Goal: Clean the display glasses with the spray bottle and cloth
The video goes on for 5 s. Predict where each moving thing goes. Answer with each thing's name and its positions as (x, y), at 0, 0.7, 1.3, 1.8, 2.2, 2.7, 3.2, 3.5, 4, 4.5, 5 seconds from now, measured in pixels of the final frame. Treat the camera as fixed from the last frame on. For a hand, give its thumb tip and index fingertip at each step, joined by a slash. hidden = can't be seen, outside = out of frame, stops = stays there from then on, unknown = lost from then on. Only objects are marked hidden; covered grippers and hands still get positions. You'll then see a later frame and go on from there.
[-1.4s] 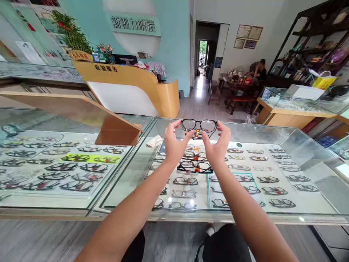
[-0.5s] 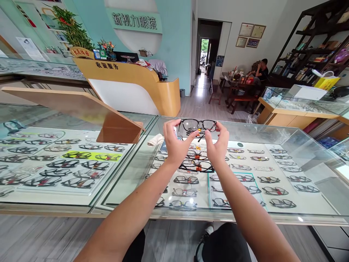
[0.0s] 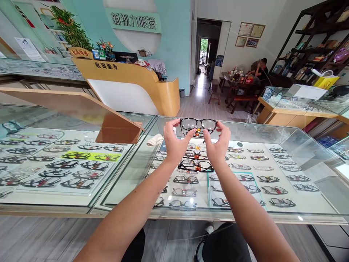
black round-framed glasses: (198, 125) (199, 126) (198, 124) (199, 124) (198, 124) (198, 127) (199, 128) (198, 127) (195, 129) (198, 133) (198, 133)
left hand: (194, 129)/(180, 121) (194, 129)/(181, 121) (194, 130)/(179, 119) (194, 130)/(181, 119) (194, 130)/(180, 119) (194, 132)/(182, 120) (194, 132)/(183, 120) (194, 131)/(181, 118) (191, 131)/(180, 119) (196, 136)/(186, 121) (196, 135)/(188, 122)
right hand: (205, 131)/(216, 122) (205, 131)/(217, 121) (204, 131)/(216, 120) (205, 131)/(218, 118) (204, 131)/(217, 117) (217, 125)/(216, 123) (218, 126)/(215, 125) (216, 126)/(213, 127) (211, 130)/(207, 131) (202, 133)/(200, 136) (201, 133)/(199, 136)

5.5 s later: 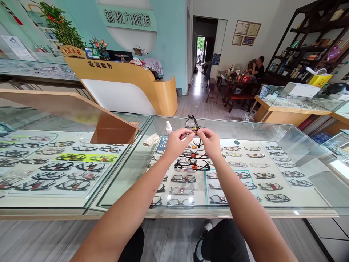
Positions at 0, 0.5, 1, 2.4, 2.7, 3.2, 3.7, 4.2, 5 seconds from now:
black round-framed glasses: (194, 129) (189, 129) (196, 133) (195, 136) (195, 135) hidden hidden hidden (195, 131)
black glasses with tag: (196, 130) (196, 130) (196, 130) (196, 130) (196, 130) (191, 129) (188, 126) (196, 125) (191, 129)
left hand: (194, 133)/(193, 136) (187, 130)/(186, 133) (187, 136)/(188, 136) (183, 137)/(183, 133) (185, 138)/(186, 134) (187, 140)/(194, 135) (189, 139)/(193, 130) (194, 139)/(199, 129) (192, 133)/(186, 129)
right hand: (198, 131)/(196, 133) (207, 127)/(211, 137) (215, 130)/(211, 135) (207, 133)/(203, 134) (206, 133)/(202, 132) (199, 135)/(194, 131) (197, 137)/(192, 130) (196, 133)/(198, 133) (196, 133)/(196, 134)

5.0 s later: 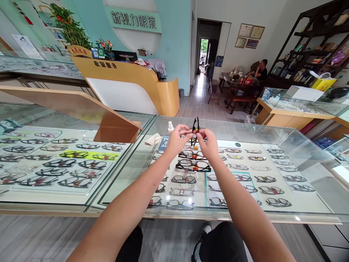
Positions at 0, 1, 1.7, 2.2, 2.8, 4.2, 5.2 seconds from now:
black glasses with tag: (196, 131) (189, 127) (192, 127) (196, 127) (200, 131) (203, 128) (198, 133)
small white spray bottle: (171, 128) (171, 128) (171, 128) (171, 128) (171, 128) (177, 129) (182, 133)
left hand: (194, 134)/(188, 130) (189, 128)/(179, 126) (189, 129)/(183, 128) (191, 134)/(188, 133) (195, 136)/(190, 134) (183, 131)/(181, 128) (186, 125)/(188, 134)
right hand: (198, 134)/(197, 135) (208, 131)/(208, 136) (194, 139)/(191, 130) (207, 132)/(212, 120) (194, 139)/(194, 131) (201, 133)/(194, 132) (195, 134)/(189, 140)

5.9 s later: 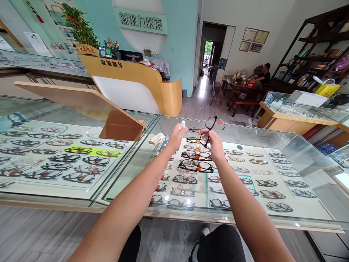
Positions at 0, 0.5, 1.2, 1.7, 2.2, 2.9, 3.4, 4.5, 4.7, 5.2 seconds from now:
black glasses with tag: (208, 131) (208, 132) (207, 133) (208, 132) (210, 128) (203, 138) stops
small white spray bottle: (183, 127) (174, 128) stops
beige cleaning cloth: (157, 139) (157, 139) (153, 138) (167, 120) (191, 128) (195, 131) (198, 132) (195, 133) (194, 134) (197, 131)
left hand: (186, 128)/(186, 130) (178, 132)/(177, 131) (163, 140)/(161, 135) (166, 113)/(164, 115) (190, 124)/(190, 124) (194, 128)/(196, 130) (199, 130)/(197, 135) (203, 134)/(199, 135) (200, 131)/(198, 135) (202, 136)/(203, 131)
right hand: (209, 131)/(201, 133) (209, 131)/(202, 135) (208, 133)/(200, 136) (208, 133)/(201, 137) (210, 129)/(202, 136) (204, 138)/(197, 146) (202, 139)/(196, 147) (198, 141)/(196, 150) (196, 142)/(196, 152) (201, 139)/(194, 148)

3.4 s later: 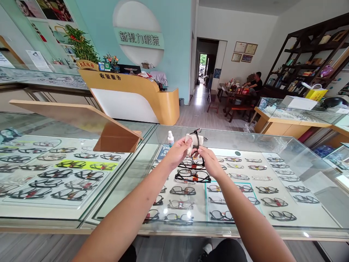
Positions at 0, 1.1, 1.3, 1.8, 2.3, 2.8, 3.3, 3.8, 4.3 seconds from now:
beige cleaning cloth: (193, 142) (189, 143) (189, 145) (191, 142) (187, 144) (188, 145) (191, 141) (186, 146) (190, 142)
left hand: (194, 139)/(193, 144) (198, 143)/(195, 144) (195, 141)/(194, 144) (197, 146)/(199, 140) (190, 136)/(194, 143) (196, 142)/(194, 147) (197, 145)/(198, 138) (191, 136)/(190, 145) (197, 144)/(199, 139)
right hand: (198, 149)/(192, 156) (194, 150)/(193, 160) (192, 152)/(193, 162) (196, 148)/(190, 158) (194, 149)/(187, 159) (193, 150)/(187, 162) (197, 147)/(191, 158) (191, 152)/(185, 163) (198, 146)/(191, 158)

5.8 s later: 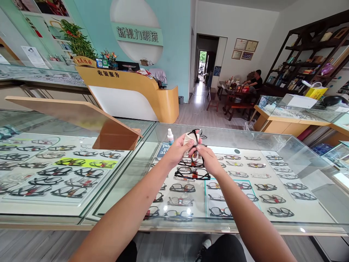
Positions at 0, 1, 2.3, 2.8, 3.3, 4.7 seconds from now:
black glasses with tag: (195, 144) (208, 138) (204, 139) stops
beige cleaning cloth: (190, 140) (193, 144) (200, 150) (197, 152) (200, 149) (198, 152)
left hand: (197, 140)/(197, 142) (193, 135)/(197, 138) (207, 152)/(206, 149) (203, 143)/(203, 150) (205, 149)/(206, 148) (203, 145)/(205, 151)
right hand: (196, 145)/(190, 157) (212, 137)/(202, 143) (207, 137)/(197, 140) (203, 140)/(191, 142) (207, 137)/(196, 137) (205, 138)/(195, 142)

